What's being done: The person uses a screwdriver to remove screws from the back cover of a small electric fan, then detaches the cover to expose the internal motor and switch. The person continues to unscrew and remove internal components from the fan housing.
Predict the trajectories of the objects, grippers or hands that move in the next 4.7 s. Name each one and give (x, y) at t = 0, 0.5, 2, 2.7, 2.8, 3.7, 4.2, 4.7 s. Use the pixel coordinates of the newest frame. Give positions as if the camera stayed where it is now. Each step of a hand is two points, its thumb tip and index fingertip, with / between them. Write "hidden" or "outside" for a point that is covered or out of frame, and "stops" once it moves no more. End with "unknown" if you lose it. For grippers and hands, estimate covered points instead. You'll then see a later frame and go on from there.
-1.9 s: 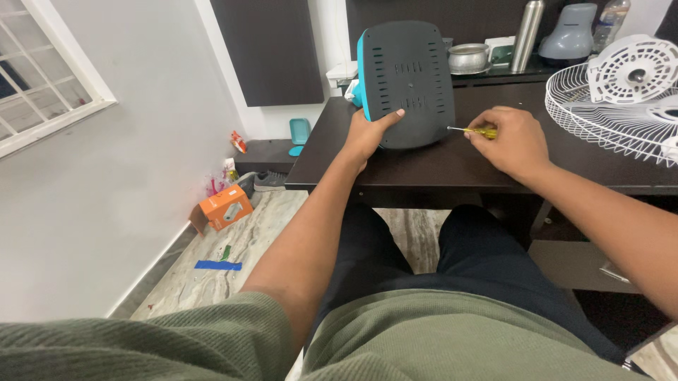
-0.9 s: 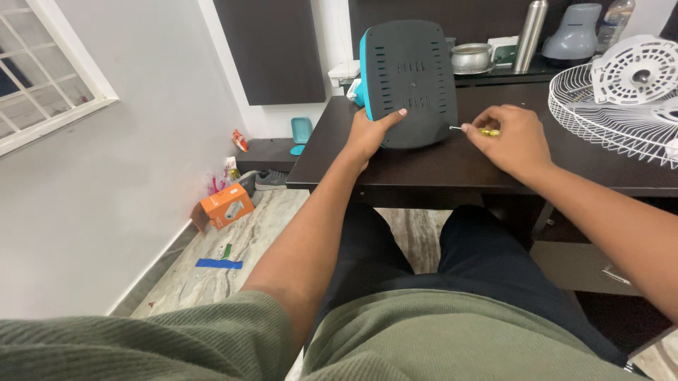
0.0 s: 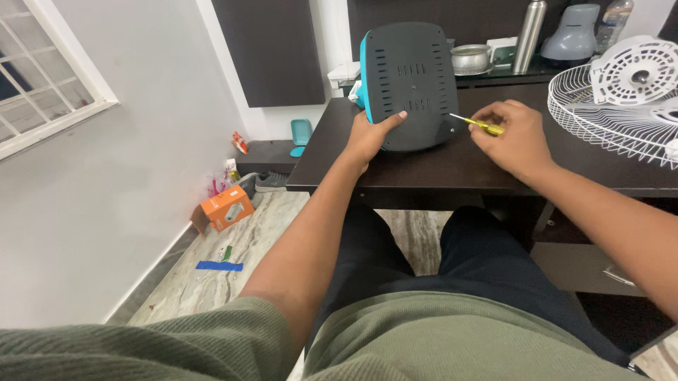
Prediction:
yellow-handled screwdriver: (482, 125) (487, 125) (485, 128) (483, 128) (483, 129) (481, 131) (481, 109) (486, 116)

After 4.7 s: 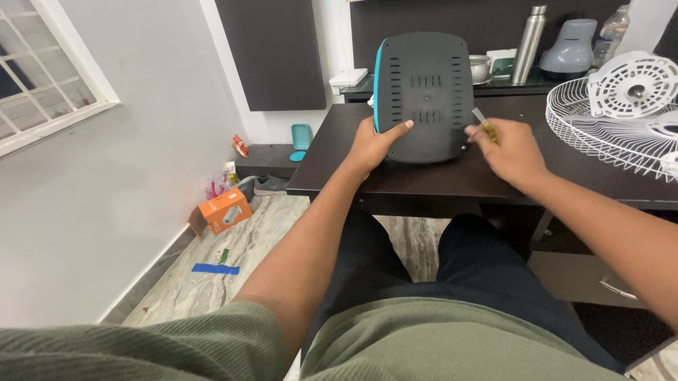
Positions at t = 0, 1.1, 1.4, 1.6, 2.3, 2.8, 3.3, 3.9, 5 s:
teal fan base housing: (377, 93) (377, 93) (376, 93) (377, 93) (377, 92) (378, 92) (376, 93) (375, 93) (362, 73)
black vented cover: (426, 97) (425, 99) (426, 99) (426, 99) (426, 99) (426, 99) (424, 101) (425, 99) (405, 92)
yellow-handled screwdriver: (486, 126) (478, 141) (479, 140) (481, 141) (477, 143) (515, 117) (535, 102) (524, 120) (474, 39)
small silver screw: (463, 147) (460, 147) (461, 146) (460, 148) (466, 147) (487, 126) (523, 117) (530, 134) (528, 138)
left hand: (411, 126)/(403, 121) (409, 125)/(403, 120) (411, 126)/(402, 122) (411, 126)/(402, 122) (411, 126)/(403, 122) (411, 126)/(403, 122) (410, 127)/(401, 123) (410, 127)/(401, 124) (395, 124)/(379, 112)
right hand: (464, 129)/(471, 137) (459, 150)/(469, 139) (461, 149)/(465, 142) (460, 153)/(472, 147) (469, 151)/(474, 146) (493, 126)/(489, 120) (527, 121)/(529, 117) (526, 135)/(528, 130) (449, 64)/(448, 15)

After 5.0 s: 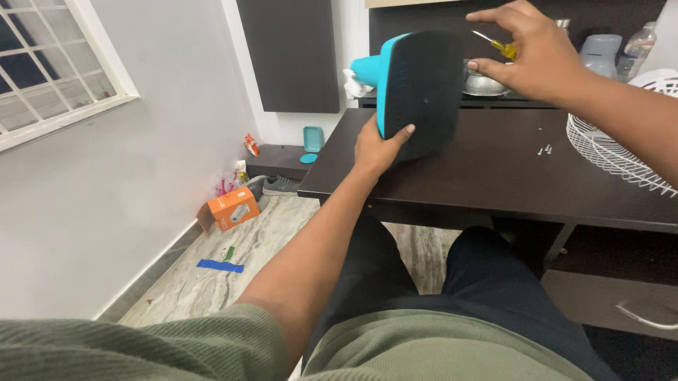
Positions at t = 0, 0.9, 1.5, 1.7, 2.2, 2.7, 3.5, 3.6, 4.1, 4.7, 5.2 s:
teal fan base housing: (381, 76) (404, 129) (400, 116) (417, 120) (404, 122) stops
black vented cover: (424, 97) (462, 125) (462, 115) (479, 108) (535, 52) (493, 154) stops
yellow-handled screwdriver: (499, 45) (477, 58) (482, 33) (524, 14) (525, 87) (526, 150) (564, 130) (557, 135) (542, 142) (521, 130) (539, 126)
small silver screw: (551, 148) (551, 148) (551, 148) (551, 148) (551, 148) (551, 148) (551, 148) (551, 148) (531, 150) (510, 152) (575, 164)
small silver screw: (548, 150) (548, 150) (548, 150) (548, 150) (548, 150) (548, 150) (548, 150) (548, 150) (529, 151) (508, 152) (566, 163)
left hand: (412, 129)/(396, 116) (418, 103)/(441, 111) (389, 100)/(427, 102) (378, 105)/(417, 102) (369, 101)/(399, 101) (365, 103)/(390, 100) stops
right hand: (471, 70)/(473, 20) (459, 95)/(463, 45) (472, 80)/(485, 37) (503, 72)/(512, 35) (562, 64)/(578, 47) (514, 161)/(511, 151) (563, 151)/(565, 133) (559, 157)/(557, 133) (548, 150)/(554, 151) (511, 154)/(508, 148) (542, 141)/(537, 131)

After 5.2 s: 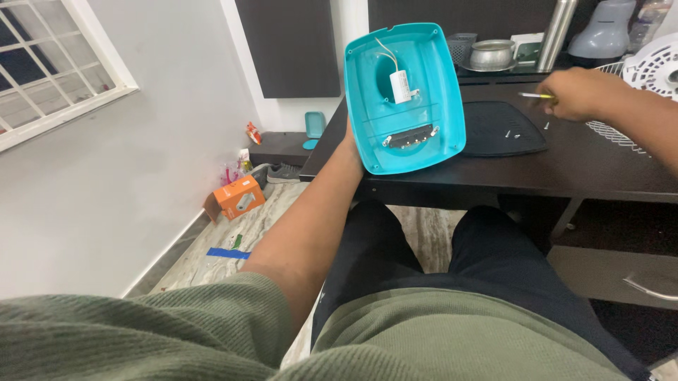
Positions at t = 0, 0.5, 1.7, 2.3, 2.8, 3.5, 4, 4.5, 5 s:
teal fan base housing: (405, 98) (405, 99) (407, 99) (412, 99) (429, 85) (453, 76) stops
black vented cover: (496, 129) (496, 129) (518, 115) (542, 117) (533, 119) stops
yellow-handled screwdriver: (543, 96) (542, 109) (497, 138) (513, 116) (499, 115) (473, 125) (486, 121) (483, 122) (481, 125)
small silver screw: (547, 126) (547, 126) hidden hidden (585, 130) stops
left hand: (367, 81)/(391, 78) (363, 82)/(389, 79) (366, 86)/(390, 81) (380, 85)/(399, 90) (415, 120)/(398, 97) (437, 110)/(440, 107) (439, 120)/(438, 105) stops
right hand: (547, 111)/(542, 101) (548, 126)/(549, 123) (481, 147)/(484, 132) (494, 115)/(498, 116) (480, 136)/(496, 121) (470, 132)/(467, 117) (473, 124)/(474, 116) (474, 126)/(473, 119) (468, 127)/(470, 119)

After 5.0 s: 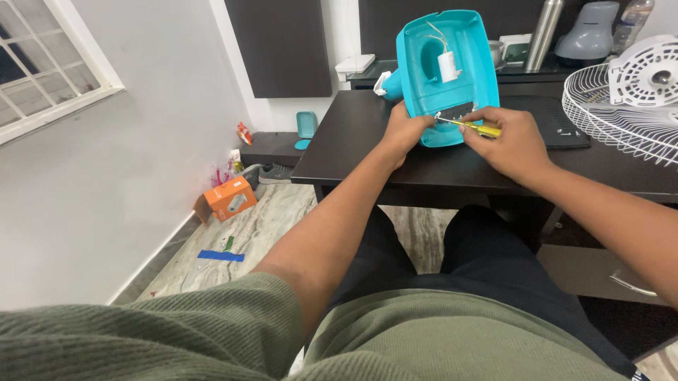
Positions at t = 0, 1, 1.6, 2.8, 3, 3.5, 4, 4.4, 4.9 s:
yellow-handled screwdriver: (476, 128) (472, 131) (467, 111) (446, 117) (450, 116) (456, 112) (461, 110) (466, 110) (468, 108)
left hand: (433, 122)/(433, 108) (430, 126)/(433, 111) (423, 123)/(428, 114) (422, 122)/(427, 112) (423, 122)/(428, 114) (422, 122)/(427, 114) (423, 122)/(429, 112) (429, 108)/(430, 109) (432, 114)/(430, 106)
right hand: (463, 130)/(465, 123) (470, 137)/(458, 125) (450, 121)/(462, 117) (443, 127)/(451, 121) (449, 123)/(446, 116) (460, 123)/(451, 113) (460, 125)/(453, 113) (454, 123)/(460, 113) (455, 117)/(463, 111)

